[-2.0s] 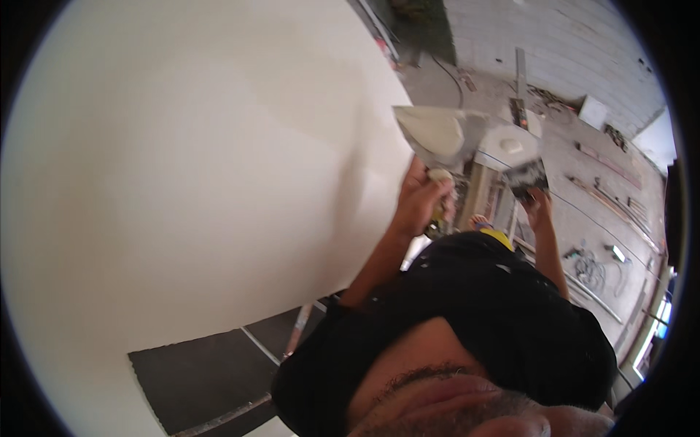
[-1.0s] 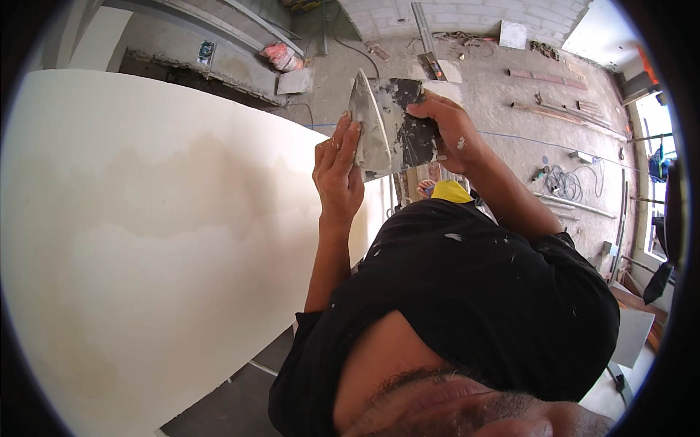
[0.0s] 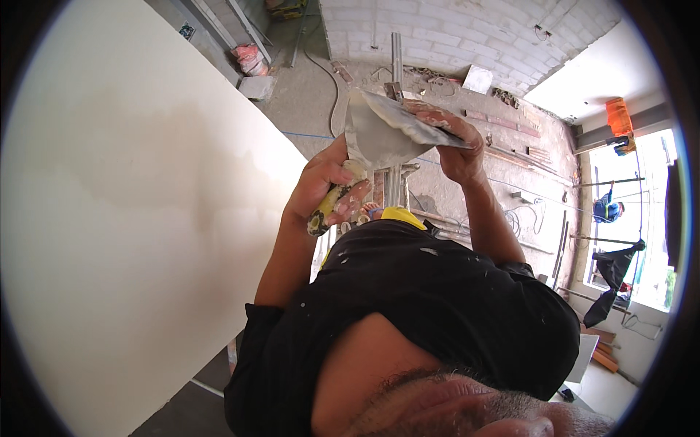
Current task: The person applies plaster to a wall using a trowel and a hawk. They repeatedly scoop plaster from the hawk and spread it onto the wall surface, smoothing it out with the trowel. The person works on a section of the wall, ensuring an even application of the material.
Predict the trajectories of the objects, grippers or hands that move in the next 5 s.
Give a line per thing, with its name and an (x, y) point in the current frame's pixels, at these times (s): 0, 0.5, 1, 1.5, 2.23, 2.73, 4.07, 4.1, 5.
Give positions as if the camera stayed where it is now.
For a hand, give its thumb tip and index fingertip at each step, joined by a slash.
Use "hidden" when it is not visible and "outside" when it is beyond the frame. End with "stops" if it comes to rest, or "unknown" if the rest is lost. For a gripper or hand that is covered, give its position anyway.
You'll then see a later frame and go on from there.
wide putty knife with yellow-black handle: (372, 150) (335, 137) (241, 125) (219, 139) (227, 265) (259, 205) (259, 185) (259, 185) (244, 201)
dark rectangular plastering scraper: (421, 122) (441, 80) (290, 158) (268, 111) hidden hidden hidden hidden hidden
left hand: (343, 178)/(372, 130) (334, 177)/(329, 119) (254, 145)/(259, 116) (242, 193)/(214, 156) (249, 293)/(221, 255) (273, 234)/(252, 193) (272, 217)/(262, 175) (272, 218)/(262, 175) (260, 229)/(255, 197)
right hand: (427, 135)/(421, 120) (450, 100)/(449, 86) (321, 155)/(297, 131) (300, 96)/(265, 59) unknown

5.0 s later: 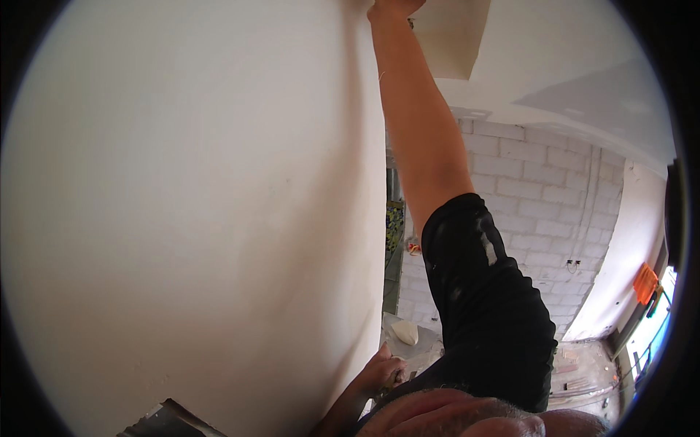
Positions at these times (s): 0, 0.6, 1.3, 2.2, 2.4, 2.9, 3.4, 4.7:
dark rectangular plastering scraper: (428, 11) (428, 8) outside (434, 11) (438, 13) outside outside hidden
right hand: outside (429, 7)/(435, 2) outside (446, 12)/(448, 7) (451, 12)/(451, 9) outside outside outside

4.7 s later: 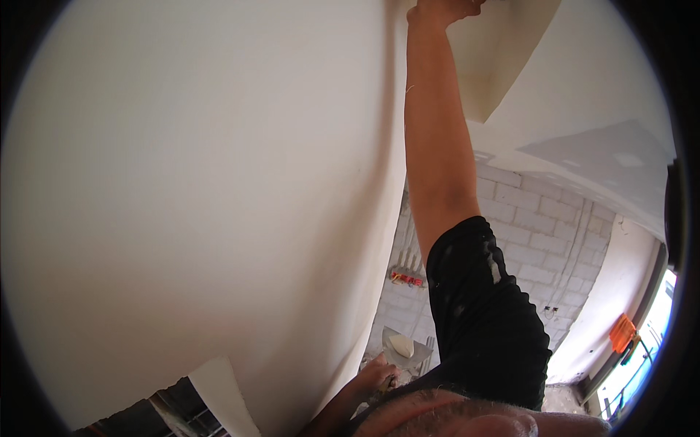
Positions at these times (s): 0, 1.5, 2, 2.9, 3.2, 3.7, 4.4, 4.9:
wide putty knife with yellow-black handle: (398, 356) (403, 354) (413, 350) (386, 342) (402, 328) (399, 355) (395, 365) (395, 364)
dark rectangular plastering scraper: hidden (465, 281) (436, 328) (426, 354) (440, 339) (462, 114) (468, 60) (471, 48)
left hand: (399, 370)/(402, 363) (392, 370)/(406, 351) (405, 364)/(416, 338) (389, 357)/(382, 333) (389, 357)/(404, 324) (400, 368)/(398, 356) (392, 376)/(394, 368) (392, 372)/(394, 367)
right hand: outside (466, 294)/(462, 282) (442, 337)/(437, 325) (442, 345)/(430, 344) (455, 329)/(446, 325) (471, 125)/(474, 135) (480, 90)/(481, 79) (468, 42)/(473, 41)

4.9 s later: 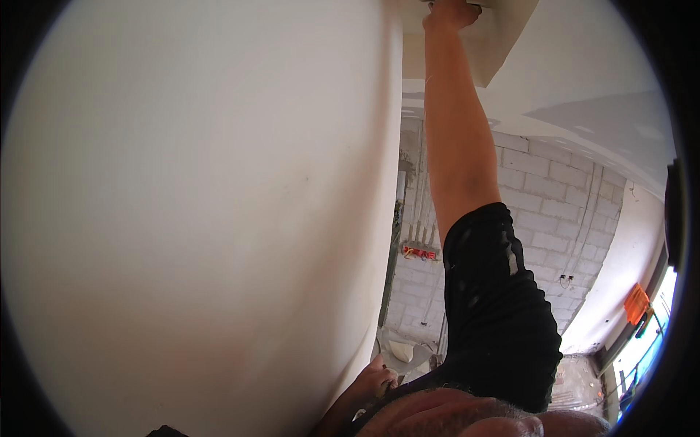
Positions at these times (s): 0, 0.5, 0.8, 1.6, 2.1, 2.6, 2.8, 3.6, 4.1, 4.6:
dark rectangular plastering scraper: (459, 2) hidden hidden (449, 19) (452, 10) outside outside outside outside outside
right hand: outside outside outside (452, 18)/(458, 14) outside outside outside outside unknown

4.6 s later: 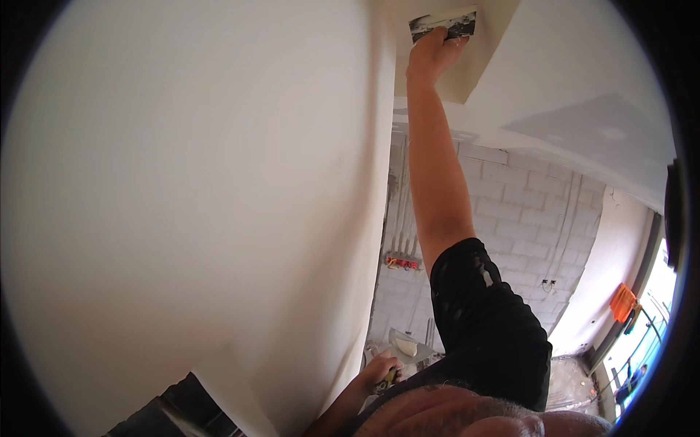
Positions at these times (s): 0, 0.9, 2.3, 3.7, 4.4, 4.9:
dark rectangular plastering scraper: (444, 25) (447, 30) outside outside outside outside
right hand: (442, 29)/(459, 21) (452, 26)/(460, 24) outside outside outside outside

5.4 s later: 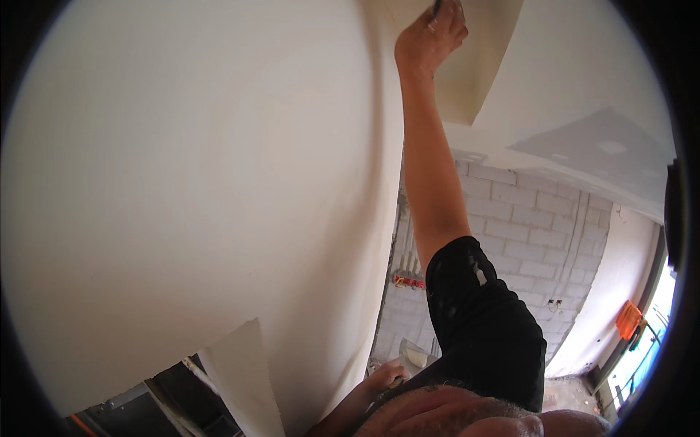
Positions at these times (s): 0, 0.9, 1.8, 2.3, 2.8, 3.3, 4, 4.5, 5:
wide putty knife with yellow-black handle: (412, 361) (407, 367) (408, 368) (410, 361) (411, 358) (412, 359) (412, 362) (431, 356) (430, 363)
dark rectangular plastering scraper: (437, 8) (452, 71) (455, 57) (453, 33) outside (480, 62) (491, 198) (482, 286) (451, 346)
left hand: (406, 374)/(410, 371) (400, 379)/(399, 380) (399, 384)/(400, 382) (403, 380)/(407, 378) (407, 370)/(413, 367) (407, 368)/(415, 362) (406, 371)/(415, 364) (419, 370)/(429, 351) (423, 372)/(427, 352)
right hand: (426, 16)/outside (439, 80)/(446, 73) (446, 49)/(452, 46) (443, 22)/(466, 26) outside outside (484, 212)/(476, 220) (481, 301)/(475, 291) (449, 351)/(445, 340)

